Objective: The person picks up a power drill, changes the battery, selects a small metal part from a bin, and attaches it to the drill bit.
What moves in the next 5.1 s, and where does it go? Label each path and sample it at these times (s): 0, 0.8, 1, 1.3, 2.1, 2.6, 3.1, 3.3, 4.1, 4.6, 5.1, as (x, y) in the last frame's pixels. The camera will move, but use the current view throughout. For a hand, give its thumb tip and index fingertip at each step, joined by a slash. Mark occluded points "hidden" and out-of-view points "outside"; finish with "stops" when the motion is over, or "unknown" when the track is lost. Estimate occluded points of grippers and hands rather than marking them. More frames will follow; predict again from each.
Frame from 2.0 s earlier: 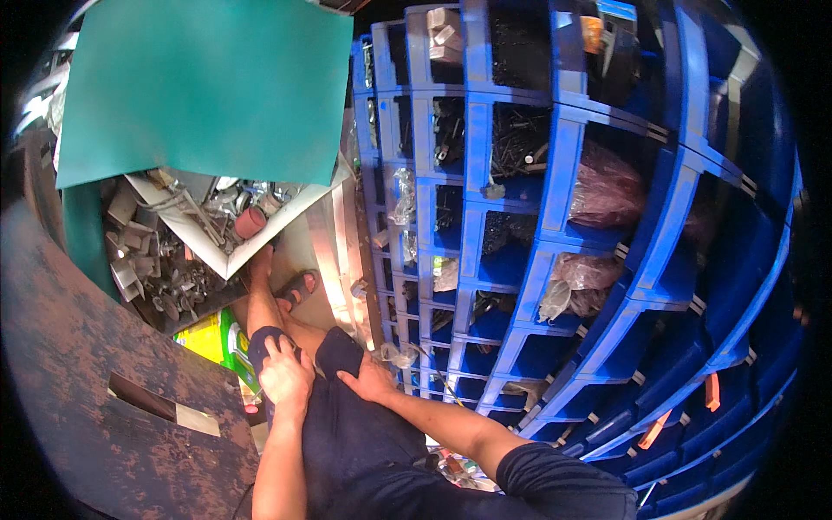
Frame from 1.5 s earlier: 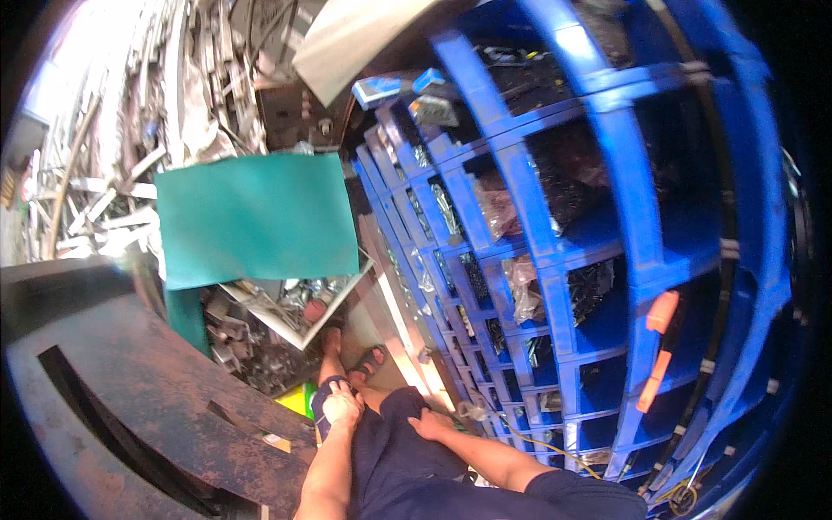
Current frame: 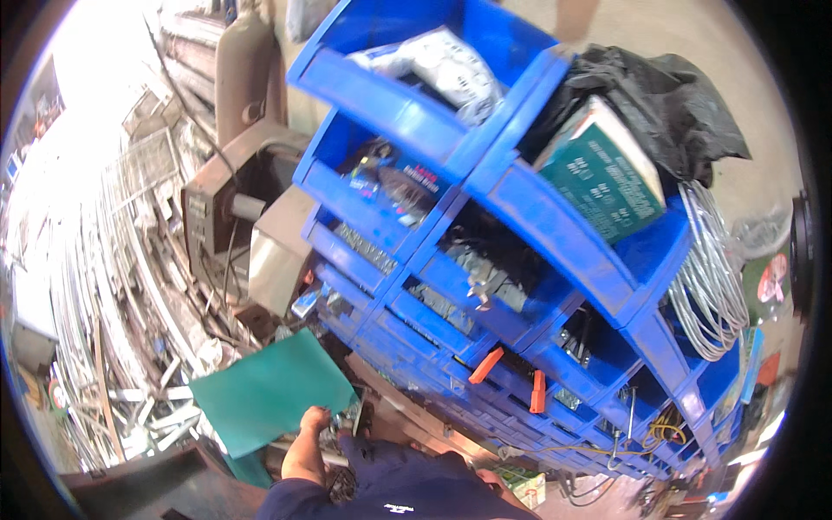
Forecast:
straight metal driver bit: hidden hidden hidden hidden hidden (676, 447) (643, 484) (639, 491) (631, 504) outside outside
dark bent hex key: hidden hidden hidden hidden hidden hidden (636, 469) (637, 471) (635, 491) (642, 513) outside
left hand: (329, 413)/(324, 414) (365, 415)/(361, 419) (367, 420)/(362, 422) (394, 442)/(381, 439) (413, 443)/(400, 441) (468, 447)/(460, 446) (635, 480)/(638, 469) (636, 481)/(638, 474) (634, 498)/(635, 496) (650, 508)/(646, 512) outside
right hand: (467, 476)/(467, 475) (443, 493)/(446, 494) (478, 501)/(475, 499) (633, 512)/(645, 502) (673, 435)/(675, 430) (675, 463)/(679, 459) (645, 495)/(651, 491) (639, 501)/(645, 498) (625, 513)/(628, 511) outside outside

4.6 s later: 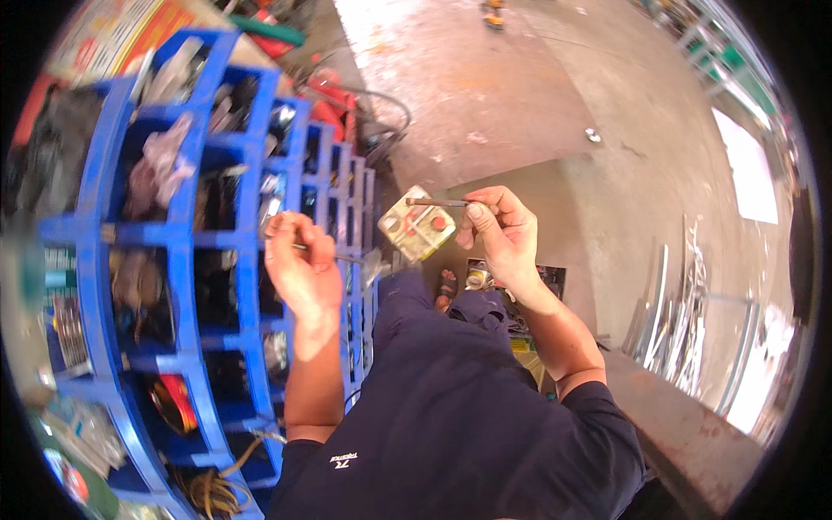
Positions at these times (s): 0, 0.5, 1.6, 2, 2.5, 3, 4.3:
straight metal driver bit: (438, 203) (575, 186) (692, 122) (726, 129) (736, 108) (721, 63) outside
dark bent hex key: (307, 250) (531, 156) (675, 100) (724, 124) (732, 103) (712, 54) outside
left hand: (289, 215)/(302, 227) (554, 168)/(558, 162) (680, 106)/(682, 114) (725, 124)/(726, 124) (733, 103)/(734, 106) (715, 56)/(716, 60) outside
right hand: (471, 209)/(466, 204) (589, 208)/(589, 193) (692, 124)/(693, 118) (725, 132)/(727, 131) (737, 110)/(739, 109) (723, 63)/(720, 60) outside

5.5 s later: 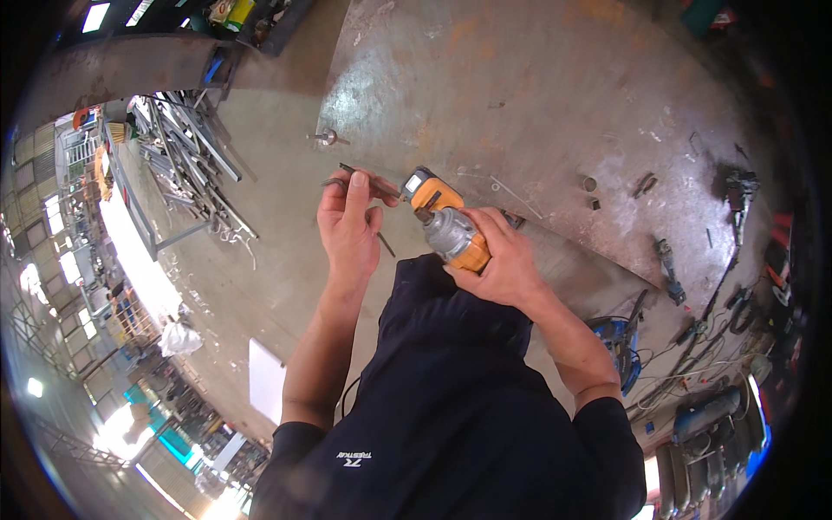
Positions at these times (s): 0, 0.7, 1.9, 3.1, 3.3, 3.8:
orange cordless impact driver: (449, 227) (367, 298) (349, 326) (335, 297) (280, 313) (222, 340)
straight metal driver bit: (369, 181) (280, 277) (234, 296) (268, 346) (247, 362) (215, 372)
dark bent hex key: (338, 185) (252, 272) (213, 294) (246, 380) (232, 392) (212, 394)
left hand: (356, 176)/(368, 180) (270, 271)/(277, 270) (215, 283)/(234, 290) (248, 371)/(248, 371) (229, 386)/(233, 380) (206, 388)/(205, 382)
right hand: (457, 263)/(469, 210) (366, 335)/(367, 294) (345, 378)/(335, 298) (336, 340)/(326, 331) (293, 344)/(280, 340) (231, 358)/(228, 355)

